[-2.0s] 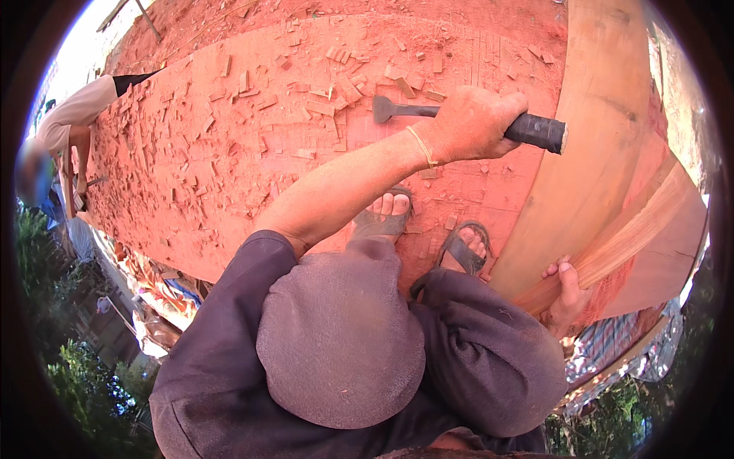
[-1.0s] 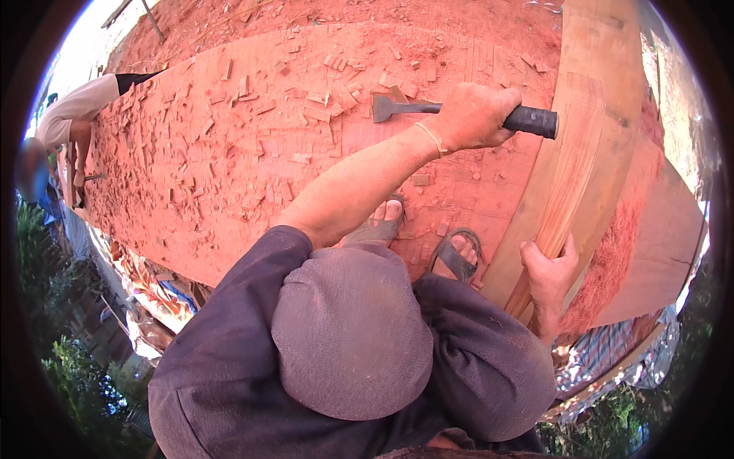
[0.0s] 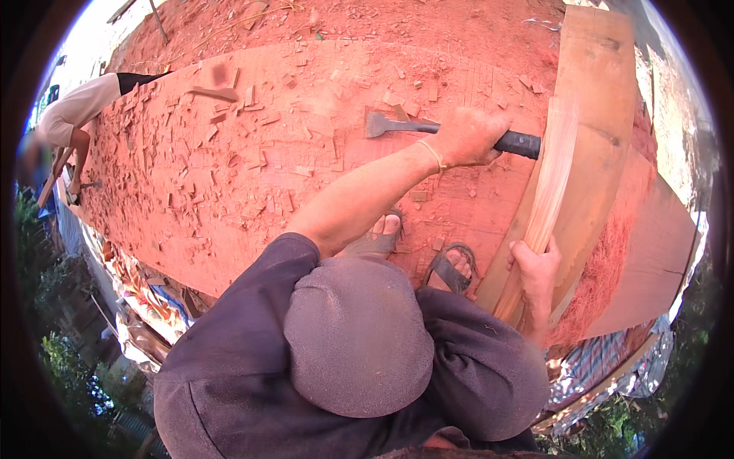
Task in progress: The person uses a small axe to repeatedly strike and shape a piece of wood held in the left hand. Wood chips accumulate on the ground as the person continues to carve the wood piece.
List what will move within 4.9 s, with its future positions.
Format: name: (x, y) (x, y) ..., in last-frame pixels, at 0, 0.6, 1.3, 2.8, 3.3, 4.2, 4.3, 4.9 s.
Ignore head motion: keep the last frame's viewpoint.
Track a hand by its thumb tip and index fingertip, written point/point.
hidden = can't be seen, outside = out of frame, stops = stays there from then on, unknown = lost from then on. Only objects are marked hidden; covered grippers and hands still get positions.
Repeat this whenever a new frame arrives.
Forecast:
wide chisel with black taped handle: (454, 132) (450, 121) (448, 149) (435, 129) (431, 127) (439, 115) (436, 105) (435, 110)
long wooden club mallet: (547, 201) (552, 185) (601, 234) (637, 254) (617, 224) (625, 237) (625, 236) (617, 213)
left hand: (500, 145)/(497, 129) (497, 128)/(493, 113) (490, 159)/(486, 143) (480, 135)/(475, 121) (476, 133)/(469, 121) (485, 119)/(480, 105) (485, 106)/(478, 94) (482, 113)/(476, 103)
right hand: (521, 236)/(526, 227) (526, 231)/(532, 225) (559, 255)/(563, 248) (639, 238)/(632, 228) (580, 232)/(581, 228) (586, 254)/(589, 243) (590, 247)/(593, 236) (600, 194)/(598, 187)

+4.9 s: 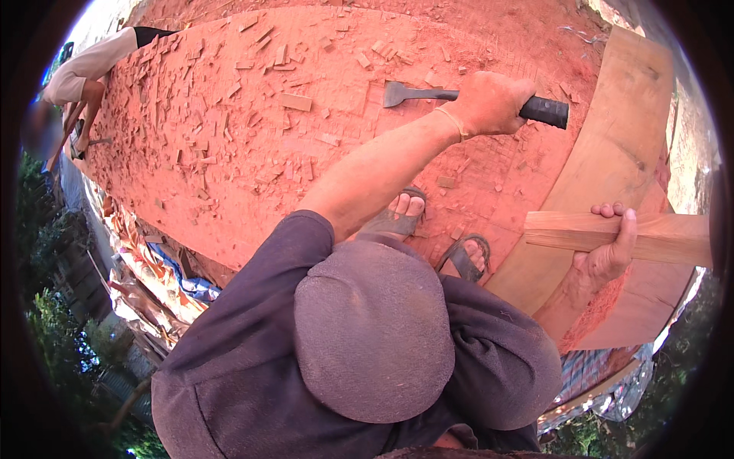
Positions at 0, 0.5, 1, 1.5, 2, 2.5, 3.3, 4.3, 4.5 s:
wide chisel with black taped handle: (476, 99) (471, 102) (466, 140) (466, 137) (460, 136) (453, 130) (459, 161) (448, 164) (450, 161)
long wooden club mallet: (637, 235) (596, 194) (613, 259) (561, 196) (553, 202) (548, 199) (551, 219) (543, 219) (597, 288)
left hand: (523, 110)/(518, 100) (516, 115)/(514, 104) (508, 165)/(505, 152) (509, 156)/(506, 142) (500, 154)/(499, 141) (498, 138)/(494, 125) (499, 178)/(499, 167) (487, 182)/(486, 172) (488, 179)/(485, 168)
right hand: (625, 214)/(623, 206) (557, 195)/(559, 193) (577, 268)/(582, 259) (528, 240)/(539, 235) (522, 238)/(530, 234) (510, 237)/(521, 229) (515, 262)/(530, 250) (503, 265)/(512, 256) (568, 279)/(575, 270)

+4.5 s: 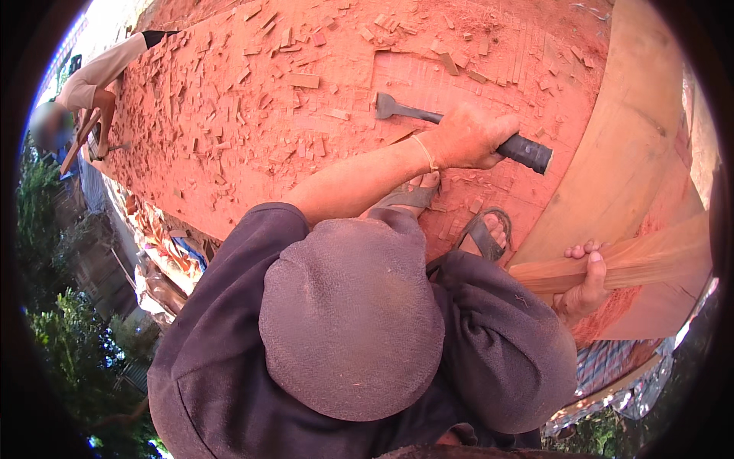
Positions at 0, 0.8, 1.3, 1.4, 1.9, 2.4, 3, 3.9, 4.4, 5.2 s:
wide chisel with black taped handle: (463, 129) (470, 118) (470, 116) (469, 116) (470, 119) (464, 109) (460, 107) (452, 104) (458, 92) (455, 95)
long wooden club mallet: (625, 264) (677, 305) (656, 244) (599, 158) (580, 165) (582, 164) (631, 193) (552, 173) (602, 190) (679, 273)
left hand: (504, 146)/(499, 134) (512, 139)/(509, 124) (517, 135)/(511, 122) (518, 136)/(512, 123) (515, 142)/(513, 124) (513, 126)/(508, 109) (510, 128)/(505, 114) (504, 119)/(499, 107) (508, 98)/(501, 86) (501, 107)/(495, 94)
right hand: (594, 253)/(600, 244) (687, 295)/(693, 272) (614, 220)/(624, 207) (558, 213)/(570, 203) (547, 213)/(560, 205) (536, 215)/(548, 206) (583, 206)/(583, 203) (524, 227)/(532, 222) (563, 227)/(568, 219) (671, 256)/(675, 239)

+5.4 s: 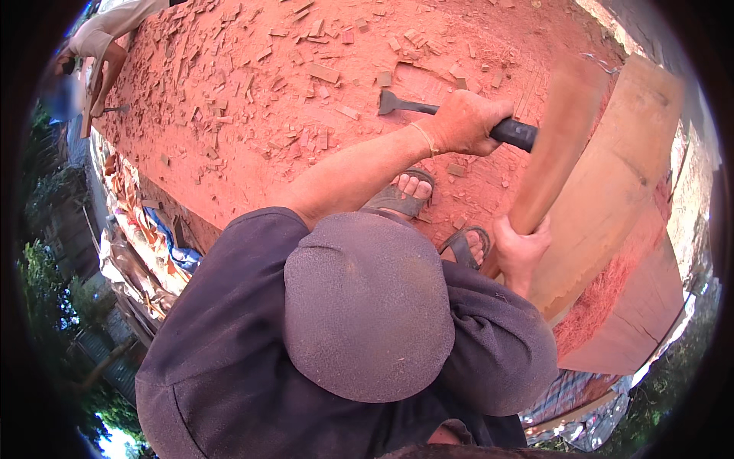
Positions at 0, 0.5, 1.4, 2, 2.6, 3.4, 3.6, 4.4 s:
wide chisel with black taped handle: (459, 116) (458, 122) (448, 119) (441, 123) (437, 129) (452, 147) (464, 119) (454, 108)
long wooden club mallet: (547, 172) (546, 173) (612, 205) (540, 171) (556, 197) (589, 260) (609, 281) (590, 261)
left hand: (499, 133)/(497, 122) (470, 131)/(473, 120) (485, 139)/(484, 125) (479, 142)/(479, 131) (469, 153)/(471, 142) (474, 176)/(480, 166) (494, 144)/(498, 131) (485, 126)/(484, 109)
right hand: (554, 212)/(567, 198) (513, 215)/(521, 208) (540, 205)/(559, 193) (511, 214)/(522, 206) (522, 228)/(532, 219) (544, 262)/(554, 258) (571, 271)/(579, 266) (548, 263)/(551, 260)

